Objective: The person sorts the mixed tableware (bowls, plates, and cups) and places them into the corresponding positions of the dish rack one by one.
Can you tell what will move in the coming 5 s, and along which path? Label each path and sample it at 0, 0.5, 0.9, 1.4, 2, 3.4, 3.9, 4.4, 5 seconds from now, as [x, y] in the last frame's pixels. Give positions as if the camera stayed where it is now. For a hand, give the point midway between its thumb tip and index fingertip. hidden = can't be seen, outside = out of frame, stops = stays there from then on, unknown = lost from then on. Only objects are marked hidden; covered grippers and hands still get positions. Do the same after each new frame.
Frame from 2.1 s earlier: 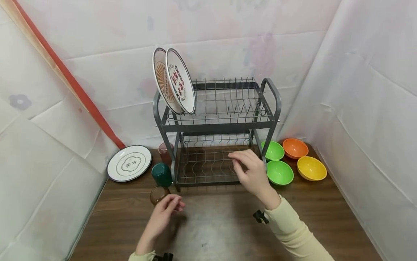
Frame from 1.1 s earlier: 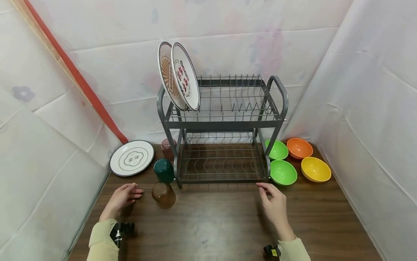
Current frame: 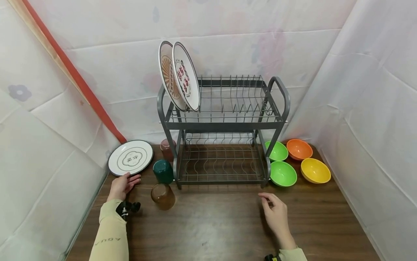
white plate with blue rim and black characters: [131, 158] [131, 160] [130, 160] [130, 163] [129, 164] [122, 169] [131, 182] [161, 198] [199, 209]
left hand: [123, 174] [122, 178] [120, 176] [116, 178] [115, 180] [96, 189] [96, 195] [123, 197] [166, 204]
right hand: [256, 197] [253, 202] [236, 211] [235, 214] [240, 211] [253, 205] [246, 205] [236, 209] [234, 208]

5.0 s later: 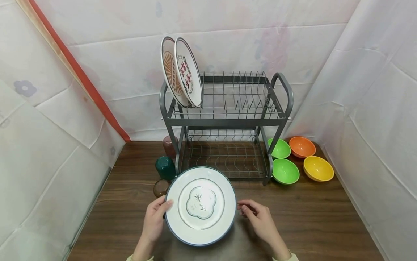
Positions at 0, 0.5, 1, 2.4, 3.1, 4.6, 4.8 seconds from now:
white plate with blue rim and black characters: [201, 206] [219, 214] [225, 213] [241, 184] [245, 154] [223, 76] hidden
left hand: [167, 200] [186, 207] [195, 210] [204, 216] [193, 219] [188, 211] unknown
right hand: [235, 206] [245, 197] [246, 201] [256, 174] [269, 136] [241, 51] unknown

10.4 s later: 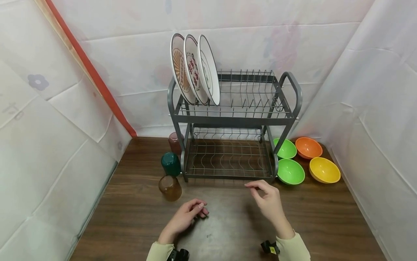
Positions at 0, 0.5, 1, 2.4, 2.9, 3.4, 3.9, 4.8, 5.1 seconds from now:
green bowl: [291, 172] [291, 172] [290, 171] [293, 179] [291, 186] [279, 191] [258, 195] [236, 205] [234, 204]
left hand: [199, 206] [200, 206] [211, 212] [210, 213] [208, 211] [206, 207] [214, 199] [223, 209] [199, 193]
right hand: [244, 187] [278, 183] [285, 185] [281, 191] [277, 198] [266, 205] [250, 212] [230, 222] [228, 223]

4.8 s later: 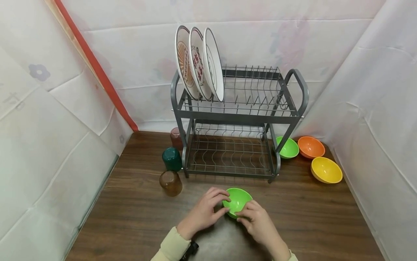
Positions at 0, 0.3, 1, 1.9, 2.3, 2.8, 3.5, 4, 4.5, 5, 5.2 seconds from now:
green bowl: [238, 202] [236, 202] [237, 201] [284, 194] [292, 180] [293, 175] stops
brown translucent cup: [171, 183] [171, 183] [171, 183] [170, 183] [170, 183] [172, 183] [182, 188] [210, 198] [220, 197] [234, 169] [239, 158]
left hand: [224, 206] [200, 190] [168, 180] [168, 181] [168, 181] [170, 182] [179, 184] [207, 193] [219, 195] [208, 189] [196, 189]
right hand: [231, 219] [229, 221] [230, 222] [270, 207] [280, 191] [280, 184] [261, 189] [216, 198] [215, 196] [229, 170] [237, 153]

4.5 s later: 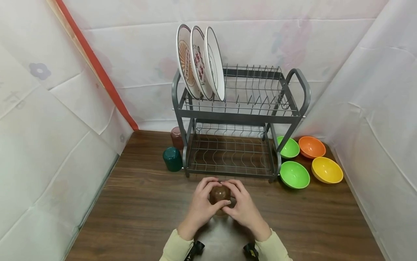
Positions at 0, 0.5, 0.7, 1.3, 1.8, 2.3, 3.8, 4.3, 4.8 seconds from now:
brown translucent cup: [220, 196] [235, 168] [240, 157] [251, 130] [253, 129] [256, 129] stops
dark teal cup: [173, 159] [173, 159] [173, 159] [173, 159] [173, 159] [173, 159] [194, 190] [219, 192] [228, 177]
left hand: [220, 195] [209, 188] [197, 189] [189, 191] [184, 187] [165, 165] [189, 188] [214, 192] [207, 184]
right hand: [215, 195] [230, 169] [238, 153] [251, 120] [253, 121] [252, 122] [213, 191] [215, 193] [226, 180]

